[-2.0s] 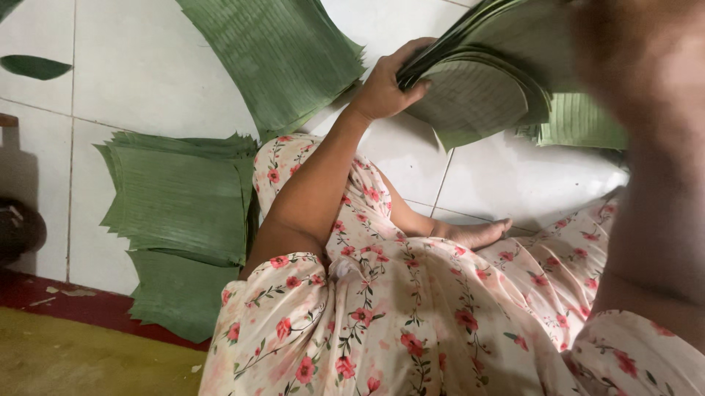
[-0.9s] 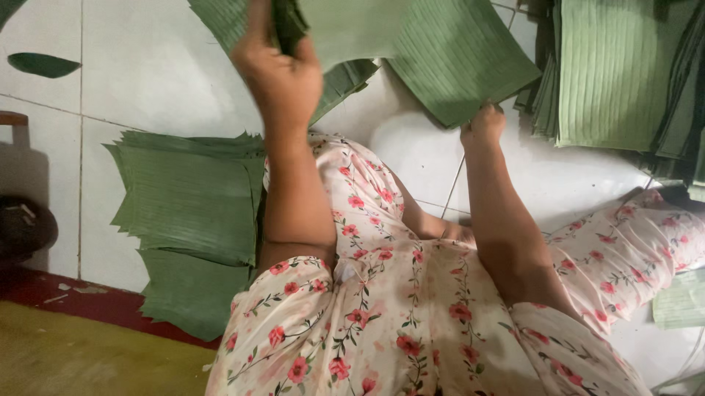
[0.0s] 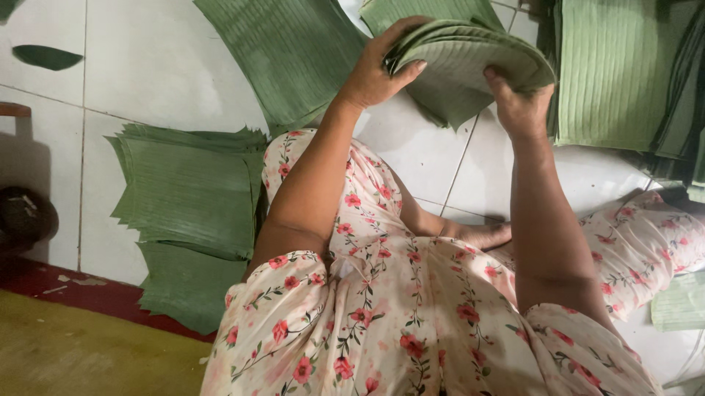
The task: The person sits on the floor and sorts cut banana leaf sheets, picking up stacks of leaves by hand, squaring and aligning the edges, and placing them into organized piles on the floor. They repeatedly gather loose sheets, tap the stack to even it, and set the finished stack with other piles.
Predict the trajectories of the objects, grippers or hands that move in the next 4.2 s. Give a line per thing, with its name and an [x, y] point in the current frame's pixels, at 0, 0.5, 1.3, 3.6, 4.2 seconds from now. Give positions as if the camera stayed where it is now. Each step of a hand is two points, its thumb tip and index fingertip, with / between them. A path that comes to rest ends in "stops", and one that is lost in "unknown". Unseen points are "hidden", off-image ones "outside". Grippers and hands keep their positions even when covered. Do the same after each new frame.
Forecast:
stack of banana leaf sheets: [468, 61] [475, 46] [481, 58] hidden [297, 63]
left hand: [419, 62]/[424, 28] [410, 54]/[415, 37] [419, 39]/[436, 26] unknown
right hand: [489, 75]/[498, 59] [503, 52]/[518, 35] [517, 53]/[517, 35] [484, 82]/[488, 77] [489, 91]/[494, 81]

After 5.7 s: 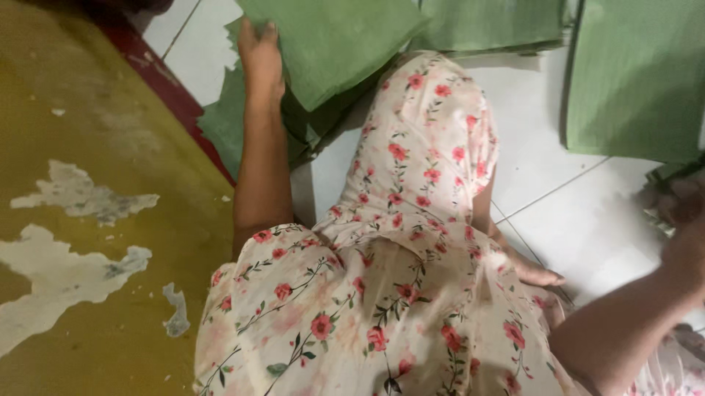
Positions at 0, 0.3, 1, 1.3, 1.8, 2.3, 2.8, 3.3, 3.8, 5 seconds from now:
jagged-edged banana leaf sheet: [331, 38] [311, 58] [313, 52] stops
stack of banana leaf sheets: outside outside outside outside outside [673, 163] [643, 174] [617, 157] [693, 148] [666, 108]
left hand: [272, 19]/outside [272, 67]/[265, 57] [487, 23]/outside [605, 107]/[617, 80] [592, 105]/[600, 90] [631, 140]/[632, 199] [585, 123]/[599, 126] [576, 133]/[569, 125] [583, 148]/[662, 71] [564, 91]/[586, 50]

